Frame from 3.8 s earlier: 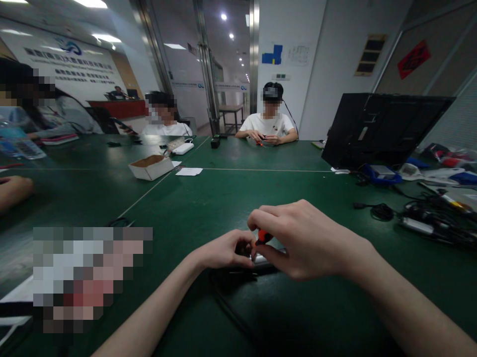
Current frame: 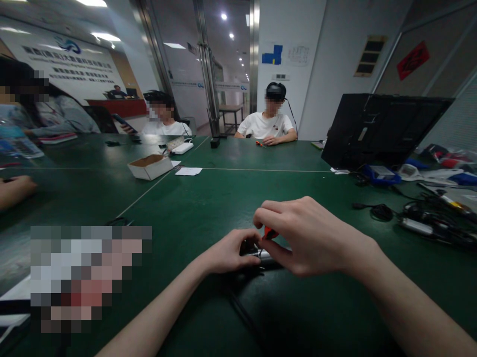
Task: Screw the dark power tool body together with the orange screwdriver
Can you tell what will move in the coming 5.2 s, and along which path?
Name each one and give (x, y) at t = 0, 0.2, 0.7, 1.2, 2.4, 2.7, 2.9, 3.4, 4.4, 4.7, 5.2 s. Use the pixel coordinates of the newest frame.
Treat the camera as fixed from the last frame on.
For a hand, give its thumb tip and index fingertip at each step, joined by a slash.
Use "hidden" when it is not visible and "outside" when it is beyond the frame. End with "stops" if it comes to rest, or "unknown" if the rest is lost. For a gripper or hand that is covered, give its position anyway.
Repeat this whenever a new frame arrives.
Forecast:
right hand: (266, 241)/(267, 236) (266, 236)/(262, 231) (269, 244)/(265, 238) (262, 240)/(267, 234) (261, 237)/(261, 227) (266, 238)/(262, 227) (266, 235)/(261, 227) (268, 236)/(265, 228) stops

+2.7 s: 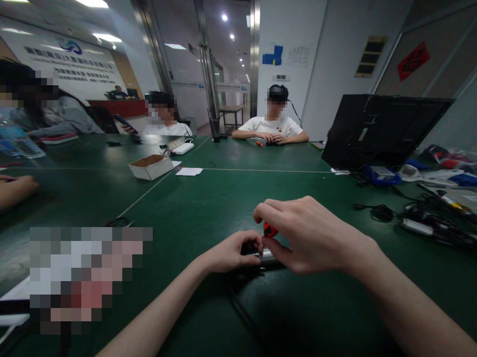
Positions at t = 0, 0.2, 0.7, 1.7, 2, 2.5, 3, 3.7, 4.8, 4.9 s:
right hand: (267, 239)/(263, 227) (267, 235)/(262, 228) (269, 236)/(265, 228) (264, 235)/(265, 228) (268, 237)/(265, 229) (265, 240)/(267, 230) (263, 238)/(264, 231) (260, 236)/(263, 228) (270, 240)/(265, 236) (267, 238)/(263, 232)

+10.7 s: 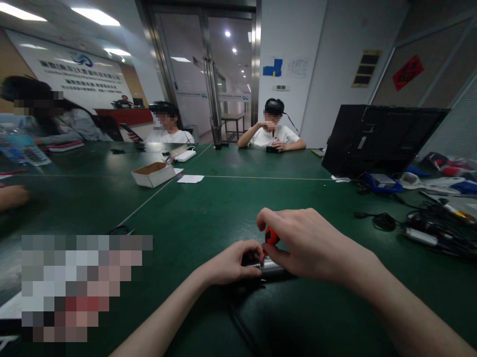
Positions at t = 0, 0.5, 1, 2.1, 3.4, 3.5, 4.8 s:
orange and black screwdriver: (268, 241) (266, 233) (264, 226) stops
right hand: (269, 245)/(264, 235) (257, 236)/(257, 222) (256, 225)/(256, 210) (260, 221)/(251, 200) (256, 224)/(255, 208) (253, 224)/(252, 208) (263, 219)/(254, 206)

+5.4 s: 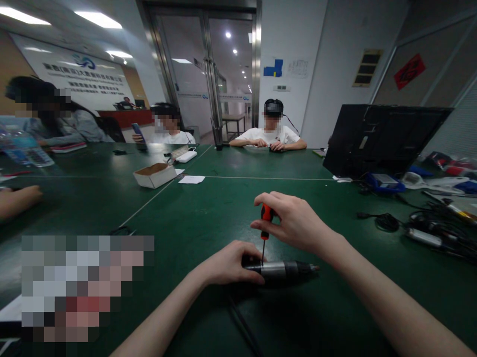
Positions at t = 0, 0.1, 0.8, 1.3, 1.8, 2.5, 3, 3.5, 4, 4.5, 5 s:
orange and black screwdriver: (265, 227) (266, 227) (264, 227) (267, 228) (269, 229) (268, 229) (266, 225) (265, 223) (265, 225) (264, 220) (261, 218)
left hand: (263, 285)/(267, 270) (263, 286)/(267, 270) (263, 286)/(266, 270) (264, 286)/(267, 269) (264, 285)/(267, 269) (263, 285)/(267, 270) (264, 285)/(267, 270) (263, 288)/(263, 267) (259, 298)/(260, 266) (263, 285)/(260, 270) (264, 284)/(259, 274)
right hand: (253, 226)/(256, 210) (256, 223)/(256, 208) (259, 223)/(253, 202) (256, 224)/(263, 212) (267, 232)/(264, 216) (257, 227)/(265, 213) (260, 227)/(258, 209) (260, 223)/(257, 197) (262, 228)/(257, 210) (258, 214)/(254, 194) (257, 211)/(254, 193)

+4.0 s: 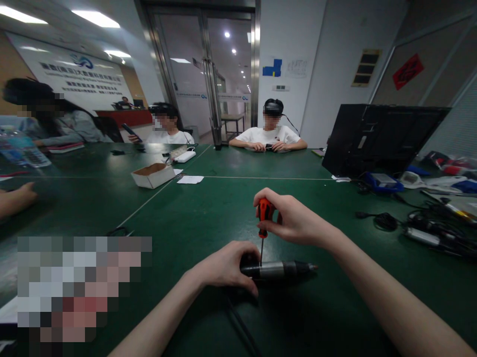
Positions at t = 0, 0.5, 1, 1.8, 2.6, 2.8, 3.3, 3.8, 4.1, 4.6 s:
left hand: (258, 299)/(259, 266) (261, 285)/(259, 270) stops
right hand: (260, 228)/(255, 210) (257, 214)/(253, 194) (256, 211)/(252, 193) (256, 208)/(258, 197) (255, 208)/(260, 192) (256, 208)/(262, 193) (256, 207)/(259, 193) (259, 205)/(254, 193) (256, 206)/(261, 194) (259, 204)/(253, 193)

